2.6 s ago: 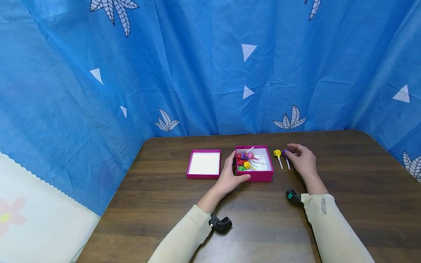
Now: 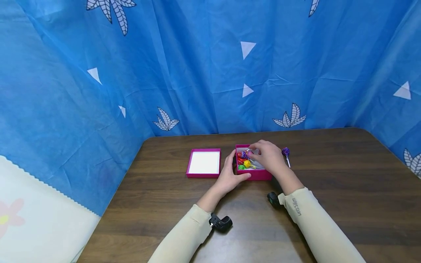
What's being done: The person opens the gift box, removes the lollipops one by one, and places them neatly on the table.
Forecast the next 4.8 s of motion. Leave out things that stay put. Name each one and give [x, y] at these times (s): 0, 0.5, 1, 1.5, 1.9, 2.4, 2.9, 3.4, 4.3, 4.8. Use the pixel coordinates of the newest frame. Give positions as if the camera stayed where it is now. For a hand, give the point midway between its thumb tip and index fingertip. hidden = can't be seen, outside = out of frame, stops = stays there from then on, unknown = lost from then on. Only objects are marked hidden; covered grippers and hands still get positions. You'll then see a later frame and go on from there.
pink lollipop: [250, 154] [250, 154] [250, 154] [249, 152] [249, 150] [250, 147] [255, 139] [269, 131] [291, 132] [294, 139]
right hand: [249, 153] [250, 155] [249, 155] [249, 153] [249, 151] [250, 147] [256, 140] [270, 130] [293, 129] [297, 137]

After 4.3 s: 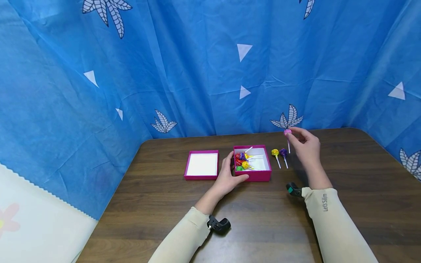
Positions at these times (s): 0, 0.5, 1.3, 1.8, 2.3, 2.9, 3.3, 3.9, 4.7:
pink lollipop: [287, 133] [291, 140] [290, 148] [290, 151] stops
right hand: [290, 130] [294, 137] [293, 145] [294, 148] [293, 149] [296, 147] [297, 145] [294, 136] [281, 133]

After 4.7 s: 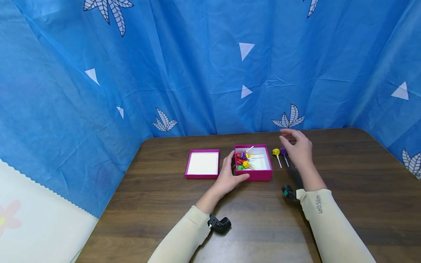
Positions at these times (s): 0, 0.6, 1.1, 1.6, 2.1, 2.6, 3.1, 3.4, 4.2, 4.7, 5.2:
purple lollipop: [243, 156] [243, 156] [243, 156] [243, 156] [243, 154] [243, 155] [243, 152] [244, 149] [249, 139] [277, 125] [293, 127]
right hand: [282, 133] [260, 141] [248, 148] [245, 152] [243, 155] [243, 156] [243, 153] [244, 151] [250, 138] [277, 123] [296, 124]

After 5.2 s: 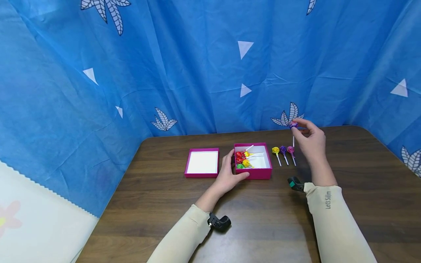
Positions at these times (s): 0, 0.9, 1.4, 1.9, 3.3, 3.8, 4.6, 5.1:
purple lollipop: [293, 126] [301, 142] [298, 147] [299, 150] stops
right hand: [295, 123] [305, 139] [302, 145] [301, 147] [306, 125] [280, 122] [245, 148] [240, 161]

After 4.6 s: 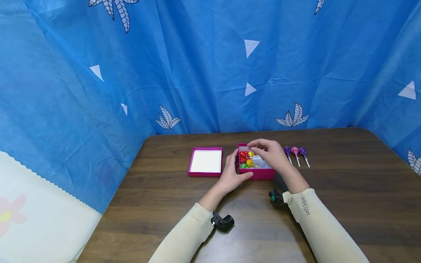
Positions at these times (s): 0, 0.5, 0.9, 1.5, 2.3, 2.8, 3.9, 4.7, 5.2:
green lollipop: [243, 166] [243, 166] [243, 166] [244, 166] [244, 164] [246, 154] [264, 137] [303, 130] [309, 138]
right hand: [250, 147] [244, 160] [243, 166] [243, 169] [244, 166] [245, 154] [266, 135] [307, 126] [314, 135]

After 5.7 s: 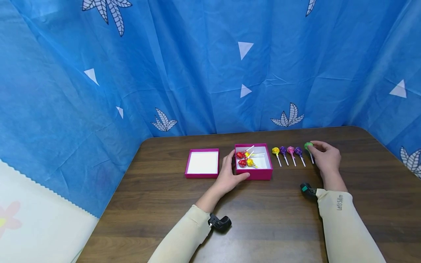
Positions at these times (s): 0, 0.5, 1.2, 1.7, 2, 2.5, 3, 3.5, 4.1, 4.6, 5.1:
right hand: [313, 143] [312, 146] [311, 147] [311, 146] [314, 145] [318, 136] [313, 124] [293, 122] [260, 137] [249, 148] [243, 155]

